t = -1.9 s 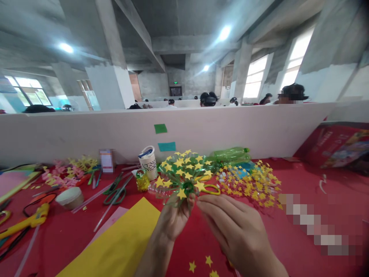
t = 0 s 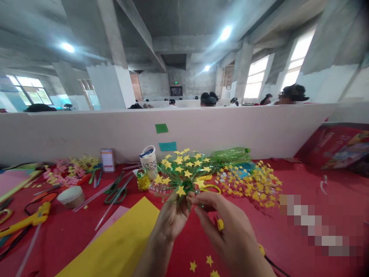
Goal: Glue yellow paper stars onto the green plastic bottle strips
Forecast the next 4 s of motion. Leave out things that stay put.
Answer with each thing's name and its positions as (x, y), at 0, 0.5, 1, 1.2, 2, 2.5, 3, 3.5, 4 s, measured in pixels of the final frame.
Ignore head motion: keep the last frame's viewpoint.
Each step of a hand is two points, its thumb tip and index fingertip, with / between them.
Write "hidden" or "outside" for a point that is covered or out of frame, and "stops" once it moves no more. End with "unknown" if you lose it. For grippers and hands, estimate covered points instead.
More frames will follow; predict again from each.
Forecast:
right hand: (202, 212)/(196, 203) (202, 208)/(193, 200) (201, 207)/(191, 203) (202, 209)/(192, 202) (204, 212)/(194, 211) (203, 212)/(193, 203) (202, 214)/(193, 204) (206, 215)/(198, 200) (204, 210)/(193, 210)

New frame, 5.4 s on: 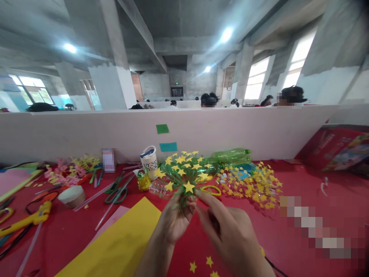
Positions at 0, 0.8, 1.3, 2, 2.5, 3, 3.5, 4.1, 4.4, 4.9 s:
green plastic bottle flower with yellow stars: (184, 175) (182, 175) (180, 176) (184, 211) (187, 213) stops
left hand: (183, 190)/(187, 189) (185, 192)/(187, 191) (179, 190)/(181, 188) (174, 225)/(174, 221) (176, 233)/(176, 218) (169, 238)/(169, 214) (172, 236)/(171, 245) (201, 270)/(202, 274) (202, 265)/(205, 270) (205, 259)/(206, 255)
right hand: (204, 210)/(197, 197) (201, 214)/(194, 203) (232, 200)/(227, 194) (213, 213)/(204, 207) (207, 204)/(204, 207) (210, 198)/(205, 200) (225, 260)/(224, 267) (213, 264)/(215, 270) (212, 261)/(214, 265) (209, 263)/(209, 268)

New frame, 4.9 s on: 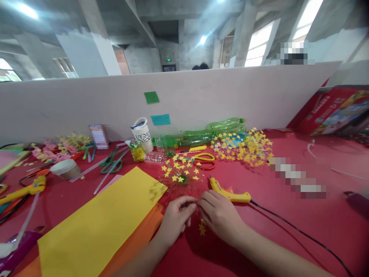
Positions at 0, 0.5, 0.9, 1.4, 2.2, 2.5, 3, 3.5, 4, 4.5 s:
yellow hot glue gun: (224, 193) (224, 193) (224, 193) (224, 193) (224, 193) (224, 193) (222, 198) (220, 189) (215, 209) (220, 209)
left hand: (196, 204)/(198, 203) (195, 207)/(194, 201) (198, 209)/(198, 219) (198, 209)/(197, 220) (194, 211)/(194, 220) (198, 211)/(198, 222) (198, 211)/(197, 221) (198, 201)/(198, 210) (201, 210)/(202, 216) (197, 206)/(196, 212)
right hand: (200, 207)/(200, 211) (200, 210)/(196, 207) (202, 208)/(200, 212) (201, 211)/(196, 211) (201, 208)/(198, 211) (207, 201)/(200, 199) (233, 202)/(224, 196) (211, 196)/(216, 192) (206, 216)/(210, 213) (206, 214)/(211, 212)

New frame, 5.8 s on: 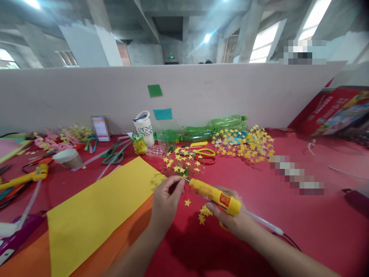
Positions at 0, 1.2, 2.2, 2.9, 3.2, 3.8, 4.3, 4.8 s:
yellow hot glue gun: hidden (216, 198) (225, 183) stops
yellow paper star: (185, 177) (184, 177) (184, 181) (192, 197) (194, 190) (191, 178) stops
left hand: (184, 181)/(185, 184) (184, 181)/(185, 185) (184, 184)/(184, 192) (189, 201)/(190, 205) (187, 191)/(190, 197) (191, 188)/(191, 177) stops

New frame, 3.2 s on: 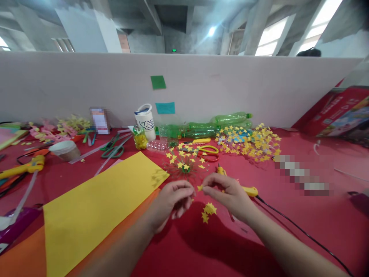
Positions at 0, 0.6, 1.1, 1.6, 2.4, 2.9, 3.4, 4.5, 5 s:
yellow paper star: (200, 188) (196, 173) (196, 171) (196, 171) (194, 171) (181, 172) (182, 176) (177, 176) (184, 179)
left hand: (192, 189)/(195, 195) (196, 185)/(195, 175) (196, 184)/(195, 176) (197, 185)/(195, 176) (196, 186)/(194, 176) (187, 184)/(182, 169) (176, 181)/(178, 177) (183, 182)/(179, 175) (187, 182)/(189, 180)
right hand: (204, 187)/(205, 190) (201, 175)/(201, 178) (200, 175)/(200, 178) (201, 175)/(200, 177) (200, 186)/(195, 177) (205, 185)/(199, 177) (202, 189)/(196, 183) (200, 191)/(195, 189) (196, 195)/(187, 181)

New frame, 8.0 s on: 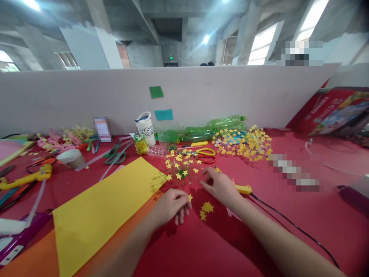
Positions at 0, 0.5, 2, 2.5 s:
yellow hot glue gun: (230, 185) (228, 187) (211, 192) (210, 192)
yellow paper star: (190, 198) (193, 196) (182, 181) (182, 180)
left hand: (190, 199)/(190, 209) (193, 198)/(194, 208) (181, 184)/(184, 193) (181, 184)/(184, 193)
right hand: (204, 181)/(204, 175) (218, 177)/(211, 170) (206, 198)/(206, 196) (203, 198)/(205, 202)

